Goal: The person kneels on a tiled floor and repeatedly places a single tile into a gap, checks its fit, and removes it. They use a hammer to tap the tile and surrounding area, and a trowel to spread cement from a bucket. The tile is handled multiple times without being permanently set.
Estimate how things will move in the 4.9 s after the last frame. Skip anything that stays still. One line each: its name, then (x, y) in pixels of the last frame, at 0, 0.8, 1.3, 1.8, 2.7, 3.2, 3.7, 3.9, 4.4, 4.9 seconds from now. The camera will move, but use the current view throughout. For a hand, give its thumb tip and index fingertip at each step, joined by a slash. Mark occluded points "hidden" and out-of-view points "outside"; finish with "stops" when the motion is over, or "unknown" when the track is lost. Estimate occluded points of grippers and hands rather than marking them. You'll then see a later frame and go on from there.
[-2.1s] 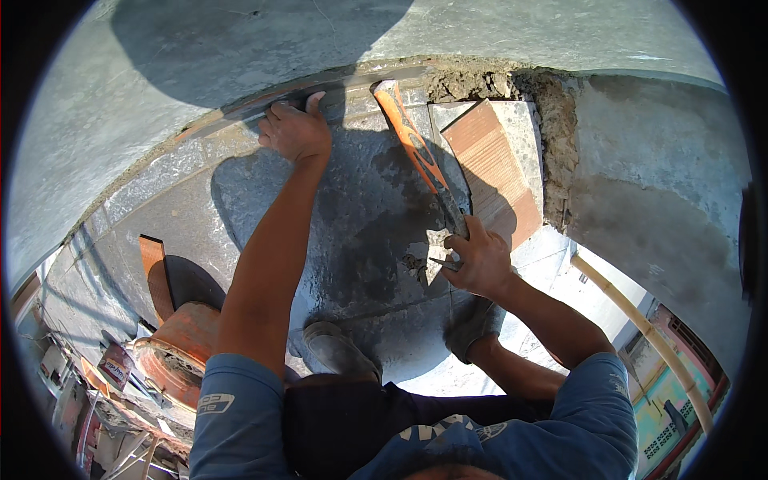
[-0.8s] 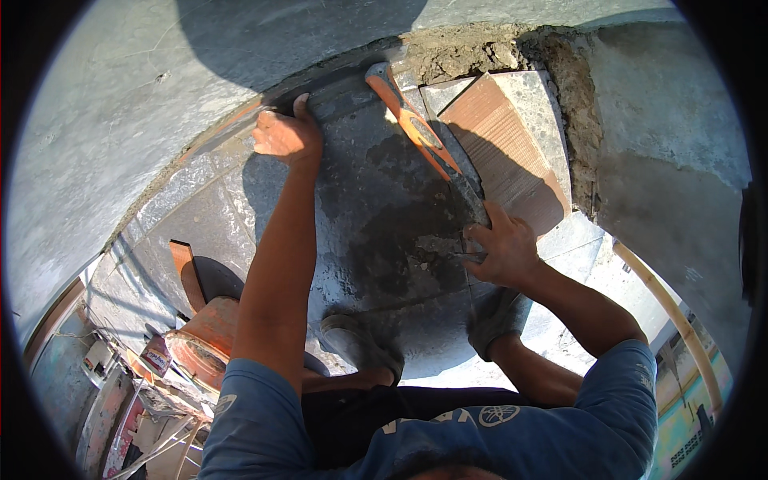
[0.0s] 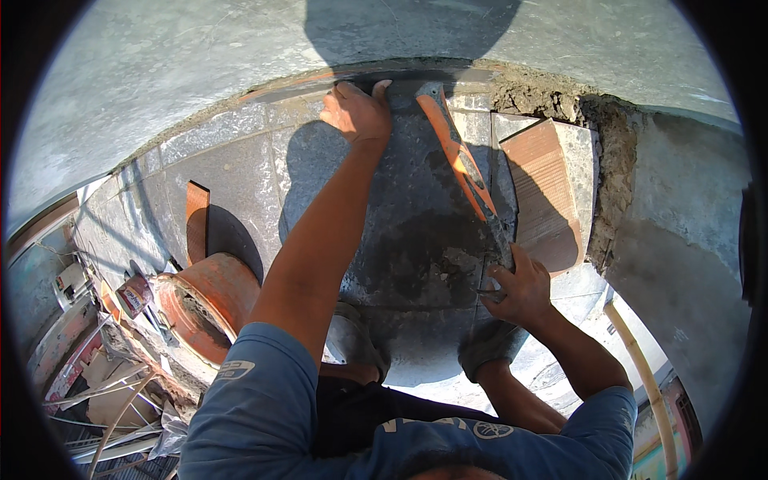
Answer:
orange-handled claw hammer: (468, 178) (373, 192) (297, 182) (286, 171) (430, 244) (375, 269) (377, 269) (383, 278) (366, 265) (366, 265)
left hand: (386, 82)/(351, 89) (397, 80)/(362, 89) (399, 81)/(366, 87) (399, 82)/(368, 87) (346, 109)/(331, 111) (295, 113)/(270, 106) (332, 100)/(306, 92) (405, 97)/(370, 84) (530, 110)/(507, 89) (439, 137)/(432, 116)
right hand: (489, 289)/(493, 265) (463, 298)/(459, 273) (432, 257)/(418, 222) (415, 247)/(400, 216) (486, 321)/(485, 303) (425, 312)/(419, 305) (414, 322)/(414, 304) (428, 317)/(432, 298) (526, 248)/(569, 223) (510, 239)/(554, 198)

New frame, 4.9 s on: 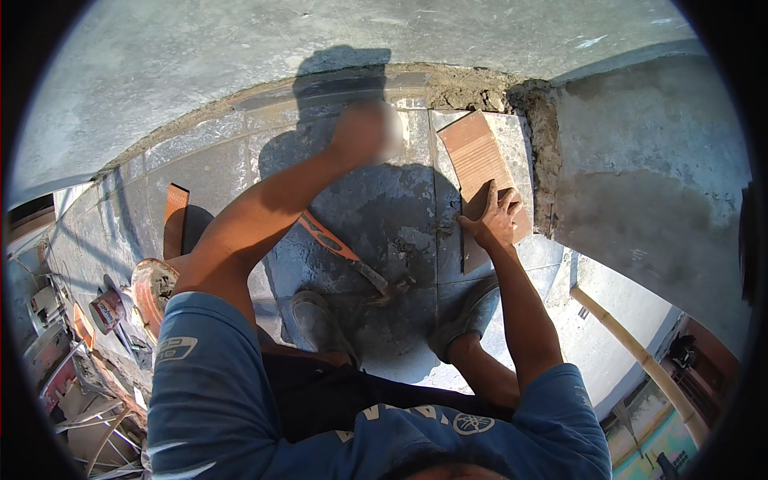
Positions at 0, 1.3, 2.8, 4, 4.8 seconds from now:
notched tile with brown ribbed back: (482, 182) (478, 103) (470, 95) stops
left hand: (387, 136)/(380, 119) (287, 127)/(269, 120) stops
right hand: (460, 222)/(495, 181) (458, 143)/(463, 149) (445, 125)/(457, 126) stops

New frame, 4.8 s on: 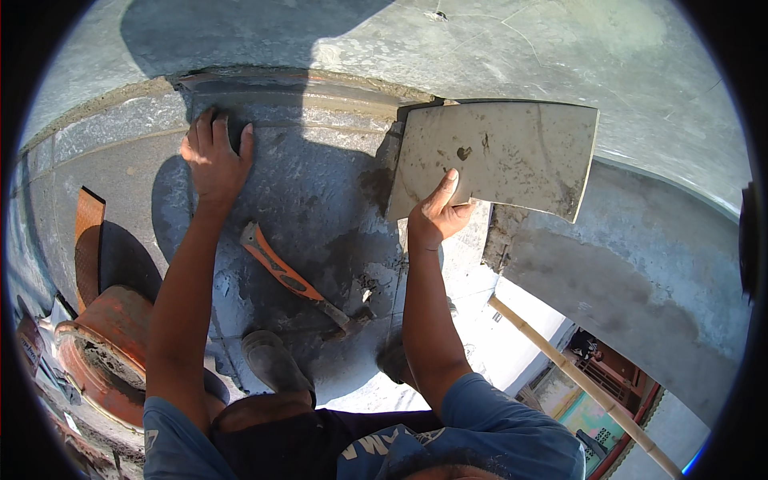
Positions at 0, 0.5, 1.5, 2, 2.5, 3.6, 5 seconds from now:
notched tile with brown ribbed back: (494, 156) (494, 155) (492, 151) (491, 150) (387, 131) (138, 126) (140, 127)
right hand: (451, 174)/(453, 173) (452, 174)/(457, 171) (437, 172)/(447, 171) (444, 172)/(447, 170) (330, 198)/(335, 178) (301, 233)/(319, 200) (341, 346)/(327, 322)

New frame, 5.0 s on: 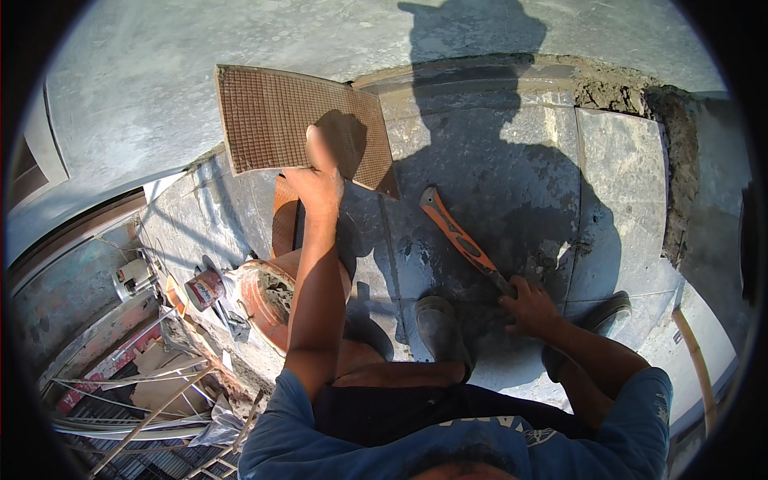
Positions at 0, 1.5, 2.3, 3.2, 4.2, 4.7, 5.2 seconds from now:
orange-handled claw hammer: (473, 253) (502, 226) (497, 223) (494, 168) (445, 186) (447, 148) (445, 155)
notched tile with brown ribbed back: (307, 124) (316, 166) (321, 165) (303, 176) stops
left hand: (312, 129)/(308, 124) (279, 154)/(288, 159) (288, 164)/(279, 172) (437, 132)/(416, 117) (525, 73)/(466, 77) stops
right hand: (509, 327)/(501, 300) (539, 311)/(526, 283) (533, 310)/(524, 285) (542, 267)/(529, 239) (498, 282)/(495, 241) (495, 248)/(495, 211) (492, 251)/(490, 209)

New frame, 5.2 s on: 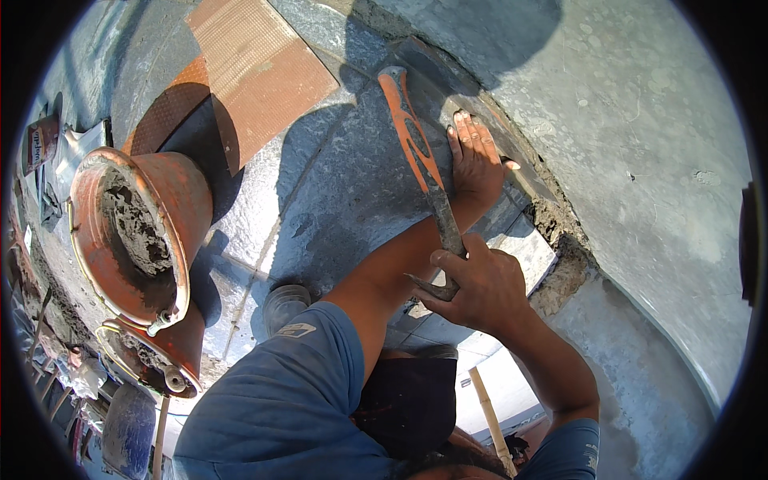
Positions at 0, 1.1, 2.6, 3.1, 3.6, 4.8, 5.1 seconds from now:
orange-handled claw hammer: (428, 180) (415, 180) (431, 181) (489, 274) (458, 264) (427, 221) (403, 246)
left hand: (514, 163)/(476, 123) (515, 164)/(475, 123) (512, 160)/(472, 120) (470, 128)/(430, 83) (451, 90)/(399, 42) (380, 74)/(397, 48) (377, 95)/(381, 66)
right hand: (422, 294)/(442, 260) (414, 296)/(433, 260) (410, 304)/(433, 269) (448, 358)/(468, 341) (422, 335)/(437, 321) (427, 308)/(439, 289) (413, 317)/(415, 303)

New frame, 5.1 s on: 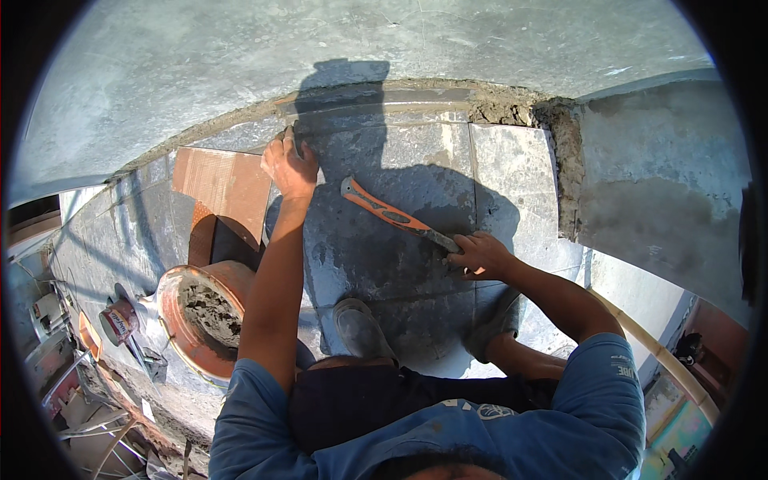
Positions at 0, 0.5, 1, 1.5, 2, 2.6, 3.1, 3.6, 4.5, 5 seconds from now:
wooden-handled cement trowel: (273, 415) (273, 415) (273, 415) (273, 415) (276, 422) (281, 404) (371, 200) (298, 182) (264, 174) (283, 182)
left hand: (303, 146)/(289, 129) (280, 171)/(264, 163) (290, 143)/(280, 143) (361, 243)/(352, 238) (363, 363)/(361, 355) (301, 451)/(309, 441) (192, 426)/(180, 419) (199, 405)/(183, 389) (193, 406)/(182, 390) (192, 397)/(181, 382)
right hand: (464, 273)/(454, 259) (456, 268)/(447, 252) (450, 258)/(451, 226) (318, 222)/(319, 196) (288, 412)/(272, 401) (314, 377)/(291, 388) (427, 241)/(425, 220) (290, 215)/(303, 204) (246, 192)/(259, 184) (267, 217)/(280, 208)

